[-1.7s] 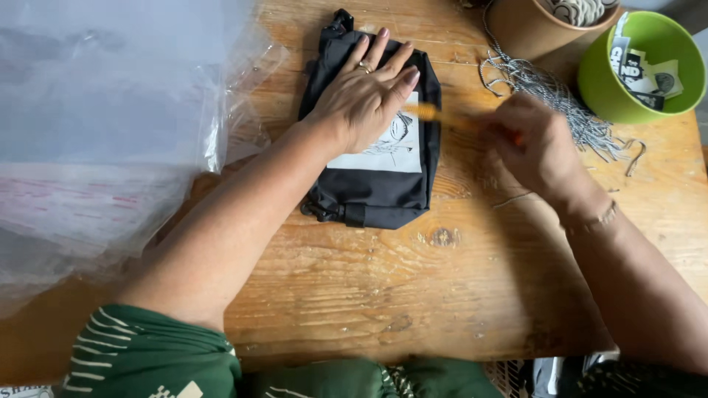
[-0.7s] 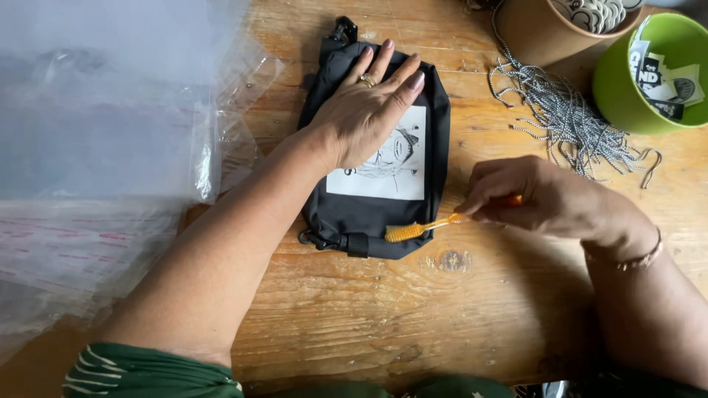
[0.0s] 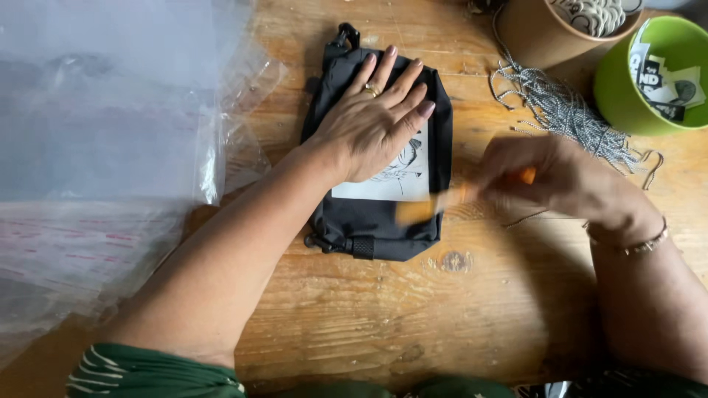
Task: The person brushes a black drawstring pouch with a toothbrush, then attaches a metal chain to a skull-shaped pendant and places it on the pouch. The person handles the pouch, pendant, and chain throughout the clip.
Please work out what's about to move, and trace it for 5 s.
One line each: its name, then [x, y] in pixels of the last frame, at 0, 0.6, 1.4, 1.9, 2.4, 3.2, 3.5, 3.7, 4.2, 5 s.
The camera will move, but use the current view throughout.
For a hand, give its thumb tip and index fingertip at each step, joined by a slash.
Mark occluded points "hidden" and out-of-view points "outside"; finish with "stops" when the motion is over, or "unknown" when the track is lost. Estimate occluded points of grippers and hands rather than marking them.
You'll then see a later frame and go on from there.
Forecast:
black pouch with white printed patch: [379, 155] [379, 155] [379, 155] [379, 155] [394, 159] [409, 163] [424, 160] [420, 160] [359, 175] [374, 183]
orange toothbrush: [465, 193] [469, 123] [407, 216] [426, 228] [466, 237] [506, 83] [462, 107] [449, 127] [470, 123] [445, 179]
left hand: [431, 115]/[426, 79] [422, 85]/[427, 62] [425, 86]/[436, 64] [440, 118]/[432, 85] [449, 155]/[433, 90] [488, 273]/[486, 207] [503, 273]/[480, 230] [498, 264]/[476, 234] [409, 162]/[406, 138] [381, 117]/[370, 107]
right hand: [490, 190]/[473, 191] [483, 127]/[479, 121] [431, 219]/[410, 215] [444, 227]/[430, 221] [481, 235]/[473, 236] [527, 95]/[524, 76] [502, 126]/[462, 103] [486, 145]/[462, 133] [471, 143]/[492, 110] [460, 181]/[453, 177]

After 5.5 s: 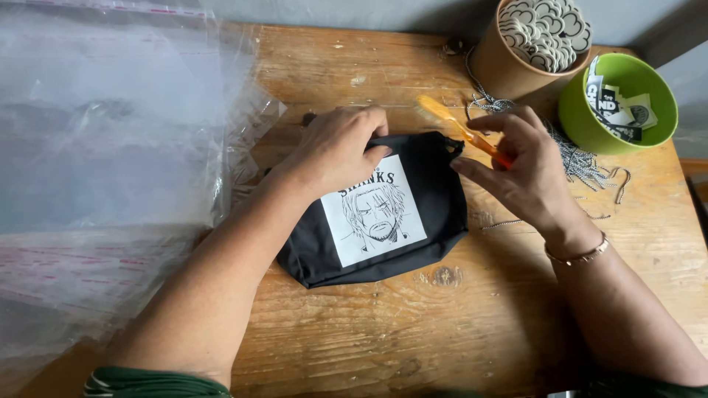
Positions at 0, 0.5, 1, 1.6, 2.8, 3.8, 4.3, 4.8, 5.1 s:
black pouch with white printed patch: [370, 208] [399, 206] [406, 188] [399, 172] [388, 190] [404, 263] [412, 274] [416, 263] [407, 248]
orange toothbrush: [467, 133] [473, 125] [471, 116] [436, 183] [528, 203] stops
left hand: [384, 149]/[377, 138] [383, 158]/[368, 149] [364, 141]/[350, 136] [367, 140]/[341, 117] [416, 199]/[422, 133] [506, 251]/[488, 198] [479, 269]/[482, 220] [484, 271]/[456, 255] [477, 256]/[449, 236]
right hand: [456, 164]/[470, 125] [462, 157]/[470, 145] [472, 139]/[487, 121] [452, 192]/[462, 185] [474, 209]/[495, 187] [506, 241]/[493, 216] [518, 257]/[492, 239] [527, 271]/[524, 240] [536, 301]/[503, 262]

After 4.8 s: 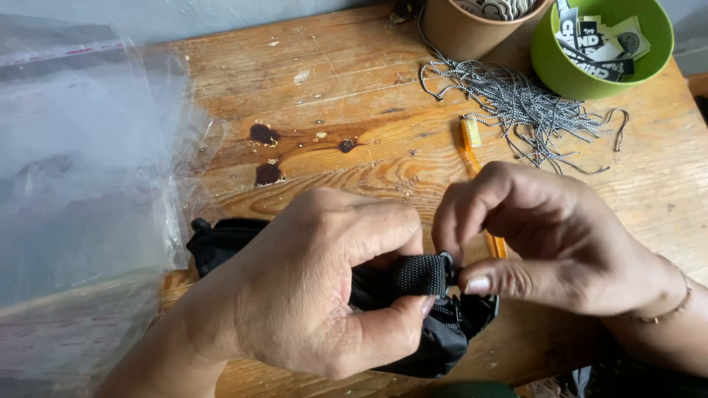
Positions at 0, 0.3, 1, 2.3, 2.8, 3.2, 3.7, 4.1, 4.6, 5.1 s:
black pouch with white printed patch: [345, 296] [336, 279] [304, 255] [347, 341] [338, 321] [321, 282] [320, 259] [315, 255] [323, 250] [324, 254]
left hand: [420, 295]/[380, 285] [409, 279]/[368, 264] [408, 253]/[384, 228] [434, 350]/[411, 308] [409, 307]/[406, 231] [383, 219]/[393, 183] [366, 171]/[360, 144] [341, 213]/[334, 203] [380, 214]/[363, 195] [410, 179]/[394, 147]
right hand: [473, 284]/[468, 246] [487, 319]/[450, 273] [456, 257]/[436, 224] [447, 315]/[427, 283] [445, 277]/[420, 271] [425, 228]/[411, 206] [405, 233]/[408, 211] [409, 252]/[399, 231] [447, 104]/[455, 89] [470, 75]/[484, 72]

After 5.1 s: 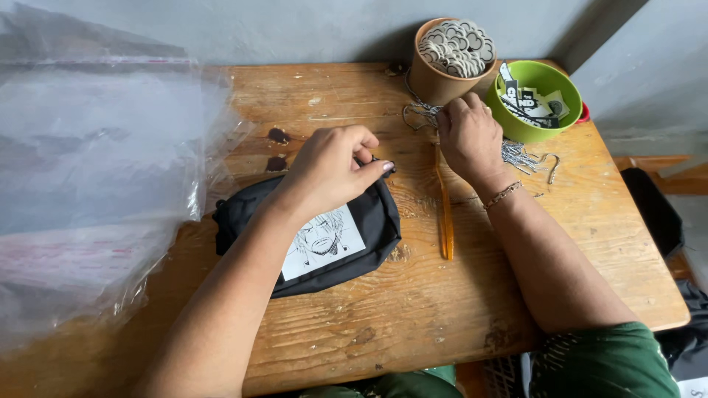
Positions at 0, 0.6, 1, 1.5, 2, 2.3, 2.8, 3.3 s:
short metal ball chain: hidden [450, 126] [398, 132] [370, 128] [378, 139] [385, 146] [448, 118] [489, 103]
left hand: [381, 167]/[373, 147] [373, 151]/[375, 145] [385, 131]/[385, 141] [361, 110]/[360, 132] [382, 130]/[376, 151] [382, 134]/[377, 152] [391, 145]/[389, 144] [431, 59]/[448, 52]
right hand: [440, 117]/[451, 117] [448, 122]/[452, 117] [408, 146]/[404, 148] [428, 149]/[427, 148] [384, 158]/[379, 131] [384, 161]/[383, 133] [455, 107]/[454, 105] [494, 77]/[499, 85]

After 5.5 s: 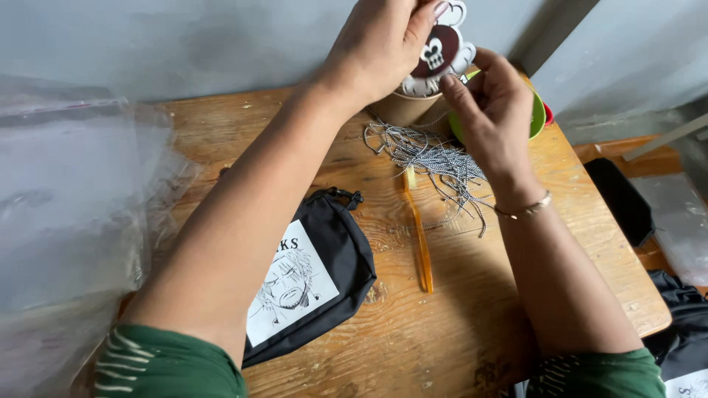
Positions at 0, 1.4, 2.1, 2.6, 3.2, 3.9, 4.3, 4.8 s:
short metal ball chain: [442, 108] [307, 253] [346, 238] [360, 235] [362, 235] [379, 231] [377, 233] [366, 236]
skull-and-crossbones pendant: [436, 51] [286, 238] [333, 231] [343, 221] [350, 230] [354, 217] [369, 224] [367, 219]
left hand: [438, 0]/[429, 8] [261, 236]/[267, 225] [292, 253]/[302, 246] [307, 265]/[318, 249] [297, 268]/[316, 252] [344, 282]/[345, 250] [334, 280]/[351, 242] [331, 283]/[348, 246]
right hand: [443, 77]/[454, 52] [308, 263]/[319, 260] [352, 239]/[362, 243] [359, 237]/[377, 251] [376, 230]/[387, 233] [382, 220]/[392, 231] [378, 234]/[394, 238] [381, 221]/[385, 237]

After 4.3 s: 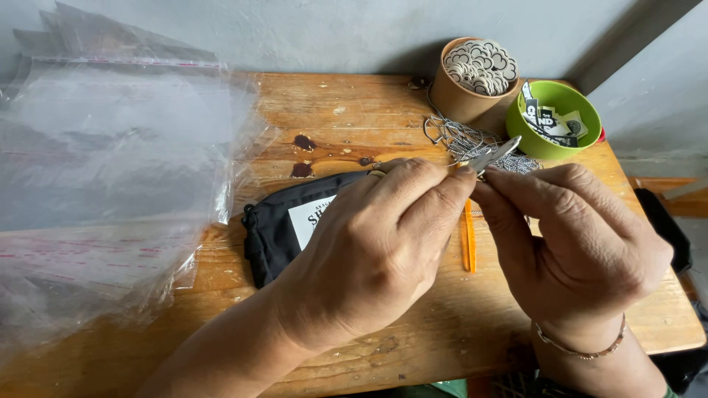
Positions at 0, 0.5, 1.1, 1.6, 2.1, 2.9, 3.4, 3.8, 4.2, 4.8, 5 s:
short metal ball chain: [480, 176] [478, 171] [458, 180] [449, 156] [413, 160] [408, 168] [407, 159] [408, 163] [401, 163] [410, 173] [402, 174]
skull-and-crossbones pendant: [483, 160] [482, 157] [446, 220] [448, 187] [405, 183] [405, 203] [397, 199] [396, 199] [397, 189] [404, 206] [403, 207]
left hand: [454, 198]/[475, 167] [458, 194]/[474, 169] [442, 185]/[463, 168] [430, 149]/[433, 161] [391, 129]/[382, 141] [388, 144]/[382, 148] [381, 147]/[374, 144] [379, 144]/[374, 143] [380, 142]/[379, 144] stops
right hand: [481, 176]/[495, 180] [482, 168]/[481, 184] [468, 194]/[466, 209] [466, 166]/[466, 182] [428, 169]/[414, 161] [420, 165]/[414, 157] [418, 149]/[425, 147] [425, 139]/[422, 130] [415, 152]/[394, 142] [419, 149]/[400, 134] [413, 155]/[392, 142]

